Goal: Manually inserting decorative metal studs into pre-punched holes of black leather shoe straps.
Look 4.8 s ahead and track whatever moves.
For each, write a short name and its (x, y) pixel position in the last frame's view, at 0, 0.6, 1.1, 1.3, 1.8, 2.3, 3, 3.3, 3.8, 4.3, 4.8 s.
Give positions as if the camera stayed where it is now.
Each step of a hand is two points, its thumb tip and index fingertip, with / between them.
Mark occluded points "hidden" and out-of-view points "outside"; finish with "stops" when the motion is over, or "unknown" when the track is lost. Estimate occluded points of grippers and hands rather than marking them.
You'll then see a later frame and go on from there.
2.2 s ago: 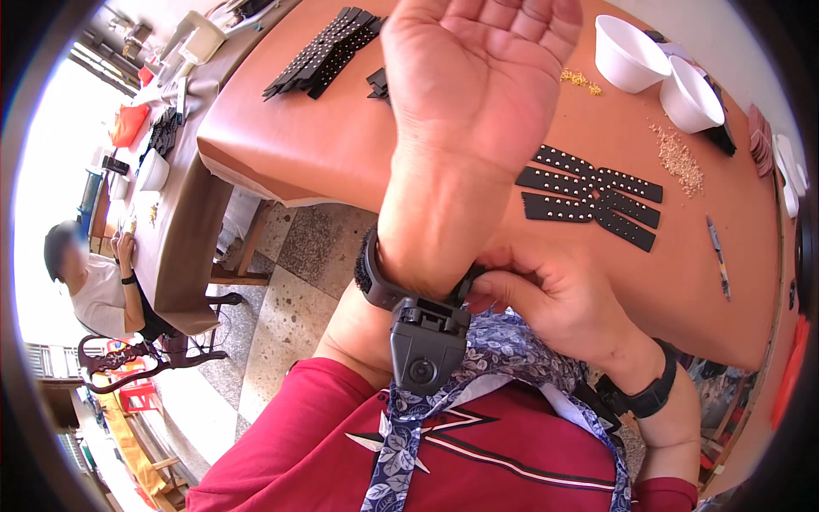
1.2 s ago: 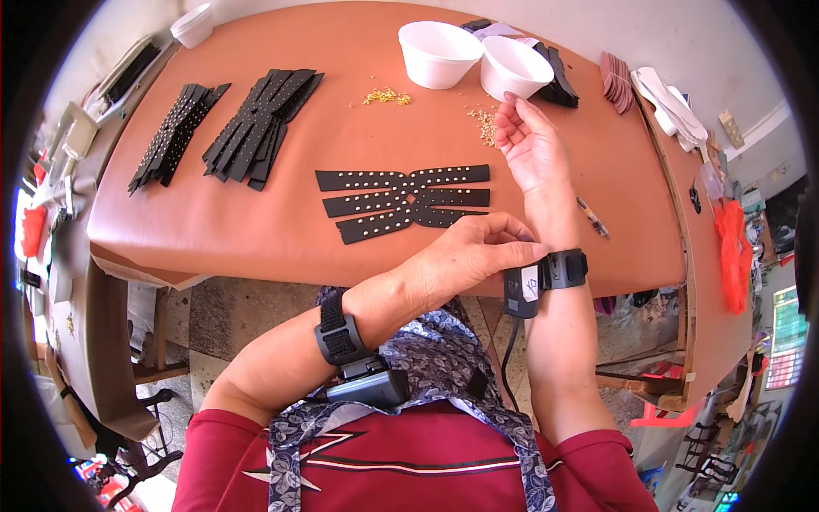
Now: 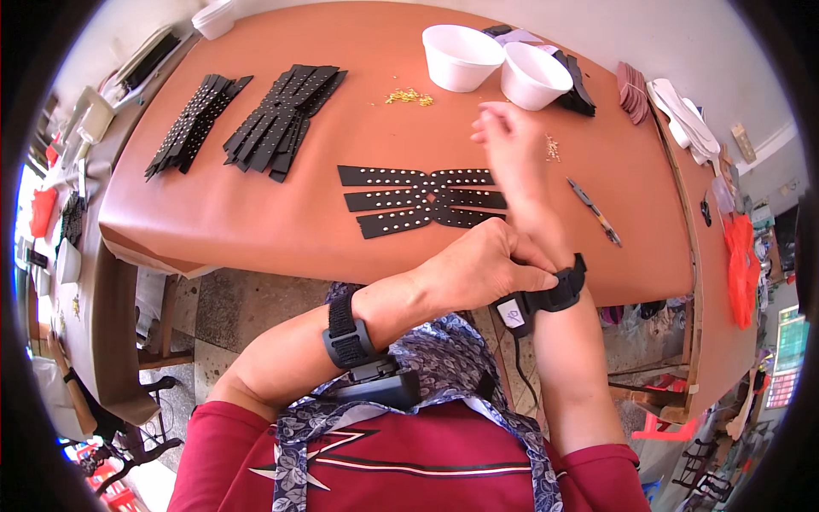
left hand: (552, 289)/(550, 281) (540, 284)/(553, 282) (495, 261)/(507, 243) (432, 222)/(444, 208) (394, 179)/(408, 175) (434, 217)/(438, 196) (447, 203)/(445, 189) (438, 204)/(440, 189) (430, 213)/(433, 195) (430, 217)/(433, 198) (431, 221)/(435, 200)
right hand: (484, 114)/(476, 109) (591, 90)/(577, 71) (586, 118)/(567, 103) (556, 167)/(546, 163) (542, 187)/(543, 179) (512, 203)/(514, 202) (497, 191)/(494, 182) (503, 192)/(499, 183) (527, 194)/(527, 188) (540, 198)/(536, 191) (532, 202)/(537, 199)

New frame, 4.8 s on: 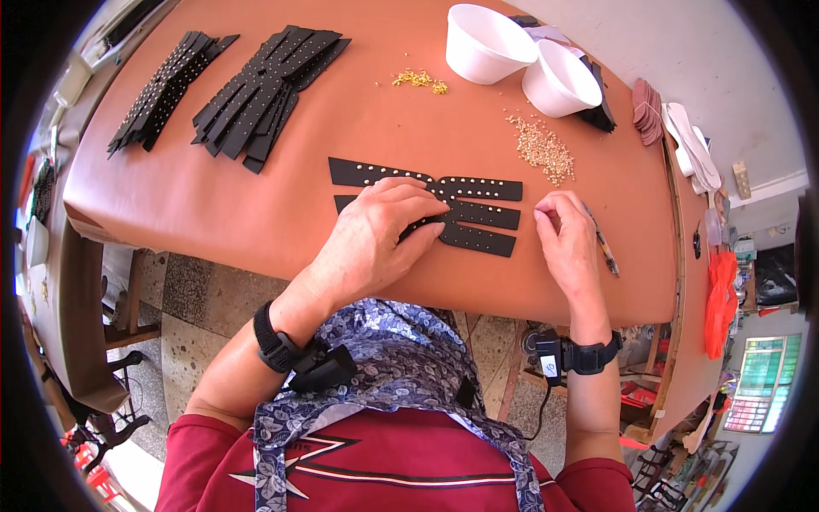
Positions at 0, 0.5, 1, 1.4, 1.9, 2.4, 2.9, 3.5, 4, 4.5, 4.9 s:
small gold metal stud: hidden hidden hidden hidden hidden hidden (561, 181) (542, 208) (541, 217) stops
right hand: (536, 215)/(542, 214) (547, 215)/(551, 211) (549, 218)/(548, 212) (547, 216)/(550, 213) (561, 192)/(563, 188) (571, 184)/(571, 179) (564, 183)/(566, 179) (542, 216)/(545, 208) (550, 225)/(551, 216) (544, 222)/(548, 219) (545, 219)/(549, 220)

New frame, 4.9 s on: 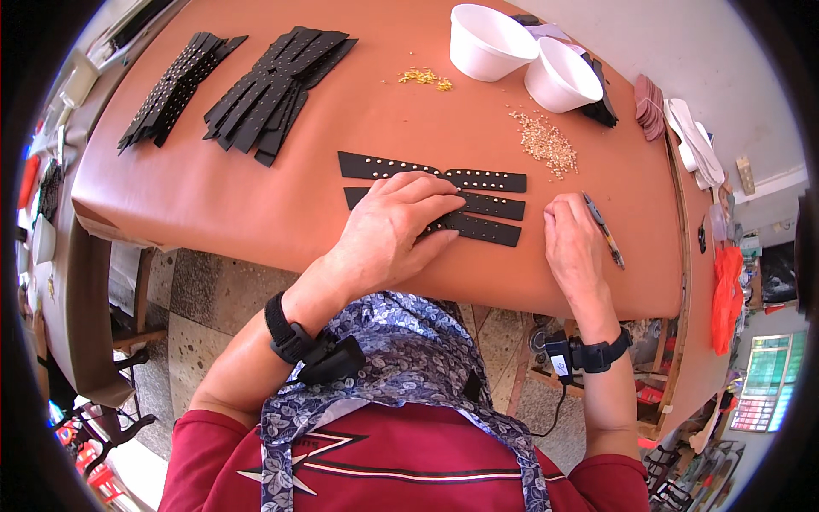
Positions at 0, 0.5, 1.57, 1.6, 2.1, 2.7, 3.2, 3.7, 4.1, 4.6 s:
small gold metal stud: (545, 210) (495, 197) (492, 190) stops
left hand: (444, 236)/(454, 202) (462, 272)/(473, 204) stops
right hand: (548, 212)/(553, 213) (500, 202)/(505, 197) (511, 215)/(499, 193) (510, 217)/(497, 193) (501, 218)/(491, 195) (510, 218)/(494, 193) (499, 218)/(494, 193) (513, 216)/(496, 191) (506, 220)/(494, 196) (507, 212)/(496, 193)

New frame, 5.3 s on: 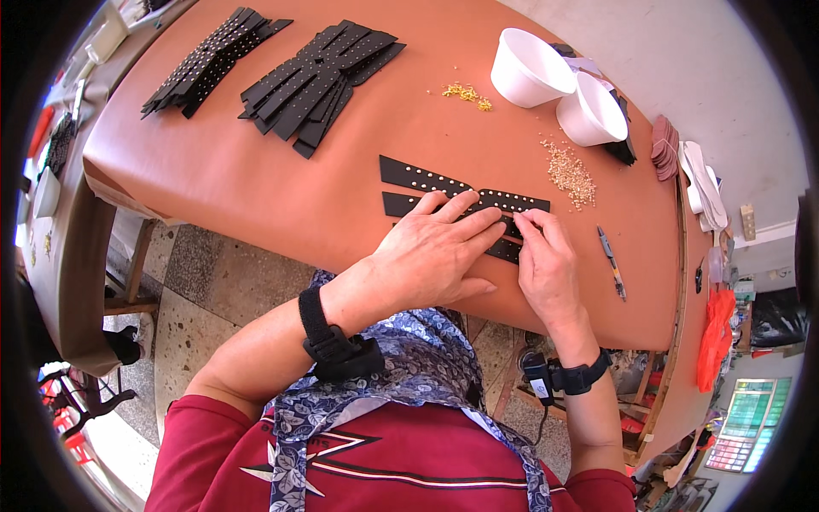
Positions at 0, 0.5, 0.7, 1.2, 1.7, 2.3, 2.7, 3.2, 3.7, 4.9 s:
right hand: (527, 244)/(518, 216) (524, 236)/(519, 215) (525, 239)/(520, 217) (524, 242)/(518, 216) (525, 236)/(518, 215) (521, 237)/(518, 219) (523, 232)/(520, 215) (519, 237)/(517, 217) (522, 234)/(520, 217) (529, 249)/(531, 231)

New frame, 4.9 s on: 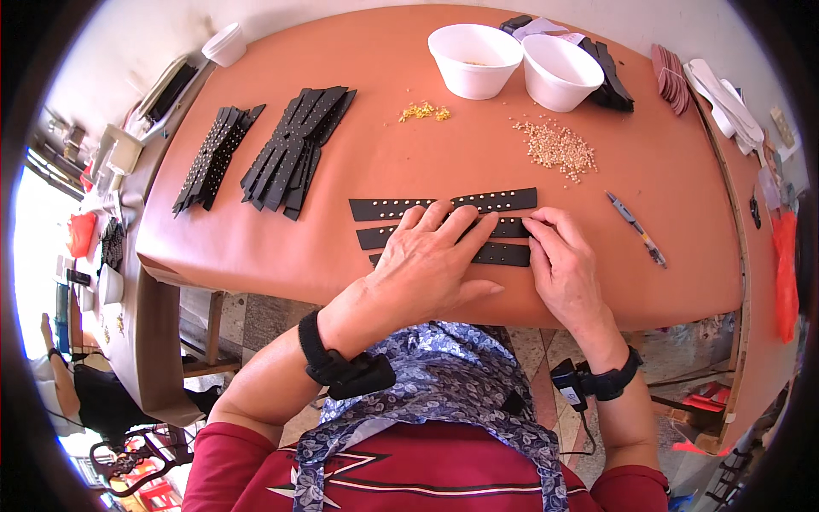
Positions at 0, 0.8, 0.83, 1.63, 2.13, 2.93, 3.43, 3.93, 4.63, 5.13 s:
black studded leather shoe strap: (448, 230) (448, 228) (448, 228) (448, 229) (437, 232) (443, 232) (440, 235) (430, 236) stops
left hand: (490, 289)/(489, 217) (492, 288)/(489, 220) (492, 289)/(490, 221) (470, 260)/(473, 208) (464, 290)/(468, 246) (471, 295)/(476, 250) (459, 301)/(469, 259) (390, 268)/(388, 226) (386, 257)/(381, 225) (387, 256)/(384, 226)
right hand: (534, 242)/(529, 223) (534, 242)/(528, 222) (535, 242)/(528, 222) (531, 243)/(527, 223) (512, 229)/(509, 219) (519, 214)/(521, 210) (582, 210)/(580, 205) (598, 246)/(597, 238) (600, 247)/(601, 233) (600, 246)/(601, 232)

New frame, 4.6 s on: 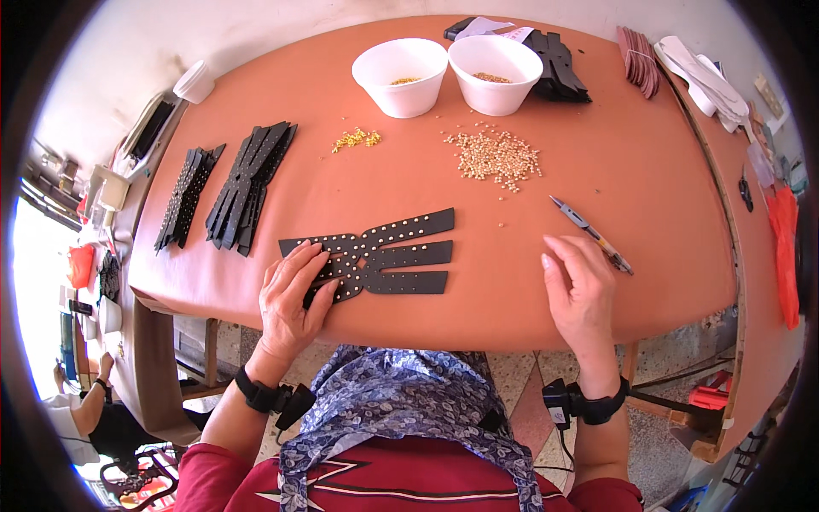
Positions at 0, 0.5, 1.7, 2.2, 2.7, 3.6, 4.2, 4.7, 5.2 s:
black studded leather shoe strap: (362, 262) (364, 263) (369, 258) (364, 265) (365, 265) (369, 263) (383, 260) stops
small gold metal stud: hidden hidden hidden (522, 190) (520, 188) (438, 237) (428, 243) stops
left hand: (330, 285)/(322, 256) (331, 285)/(324, 257) (338, 282)/(327, 255) (330, 286)/(322, 257) (334, 288)/(322, 259) (376, 290)/(360, 242) (420, 315)/(406, 250) unknown
right hand: (550, 260)/(551, 244) (551, 258)/(551, 243) (547, 181)/(545, 180) (524, 191)/(526, 186) (520, 191)/(525, 189) (441, 241)/(445, 236) (435, 246)/(433, 238) stops

